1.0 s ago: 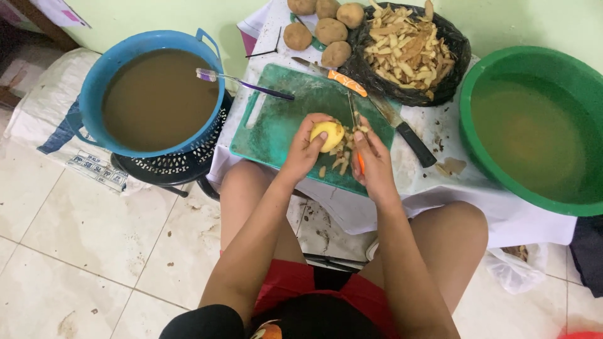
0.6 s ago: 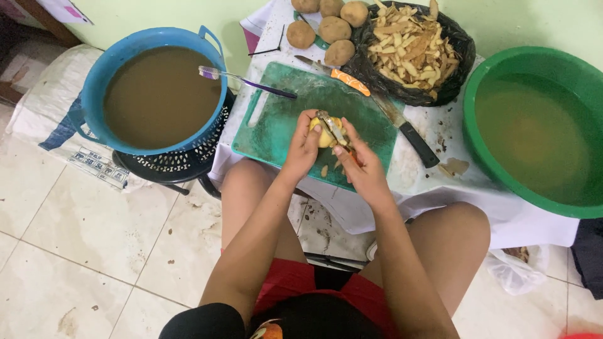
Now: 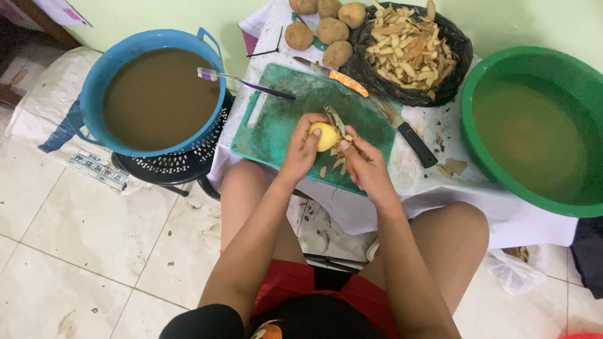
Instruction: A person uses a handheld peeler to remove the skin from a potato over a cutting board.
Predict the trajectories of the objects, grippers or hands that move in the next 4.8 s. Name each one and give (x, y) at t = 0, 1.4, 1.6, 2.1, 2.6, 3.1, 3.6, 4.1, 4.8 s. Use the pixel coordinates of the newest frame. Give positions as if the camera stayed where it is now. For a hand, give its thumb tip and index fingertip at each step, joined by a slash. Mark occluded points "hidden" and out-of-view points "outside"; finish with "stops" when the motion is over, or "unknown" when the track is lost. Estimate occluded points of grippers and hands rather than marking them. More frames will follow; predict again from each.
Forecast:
partly peeled potato: (324, 137) (326, 131) (334, 133) (328, 129) (318, 130) (325, 135) (322, 128) (326, 116) (317, 122)
orange-handled peeler: (345, 137) (355, 133) (360, 134) (352, 138) (339, 137) (344, 134) (349, 132) stops
left hand: (315, 125)/(325, 120) (318, 129)/(321, 112) (338, 149)/(329, 118) (340, 141)/(326, 113) (329, 142)/(318, 117) (333, 149)/(324, 123) (327, 138)/(311, 115) (323, 117)/(325, 102) (309, 111)/(314, 110)
right hand: (345, 144)/(345, 128) (356, 135)/(355, 121) (342, 143)/(345, 133) (346, 147)/(356, 123) (337, 145)/(341, 117) (345, 141)/(345, 123) (347, 138)/(345, 122) (350, 144)/(347, 129) (346, 143)/(351, 119)

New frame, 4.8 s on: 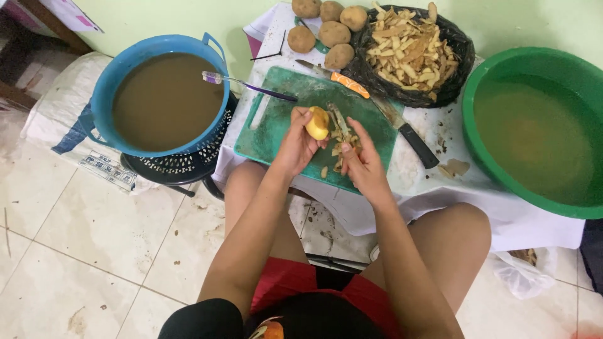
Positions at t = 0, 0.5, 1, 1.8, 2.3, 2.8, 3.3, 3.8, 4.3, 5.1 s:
partly peeled potato: (318, 123) (320, 124) (320, 128) (319, 136) (323, 131) (323, 140) (323, 138) (324, 132) (326, 135) (319, 124)
orange-handled peeler: (348, 137) (328, 146) (327, 145) (331, 145) (326, 148) (335, 143) (335, 144) (351, 132) (353, 136) (324, 145)
left hand: (310, 112)/(315, 112) (307, 111)/(326, 110) (309, 115)/(327, 116) (314, 128)/(324, 118) (308, 125)/(331, 123) (314, 127)/(333, 120) (311, 129)/(327, 118) (316, 119)/(324, 115) (319, 118)/(325, 124) (308, 113)/(328, 122)
right hand: (345, 144)/(350, 121) (327, 153)/(336, 118) (325, 149)/(330, 119) (329, 157)/(333, 132) (325, 155)/(328, 125) (331, 150)/(333, 131) (333, 152)/(333, 131) (351, 140)/(355, 123) (331, 144)/(360, 118) (322, 153)/(329, 117)

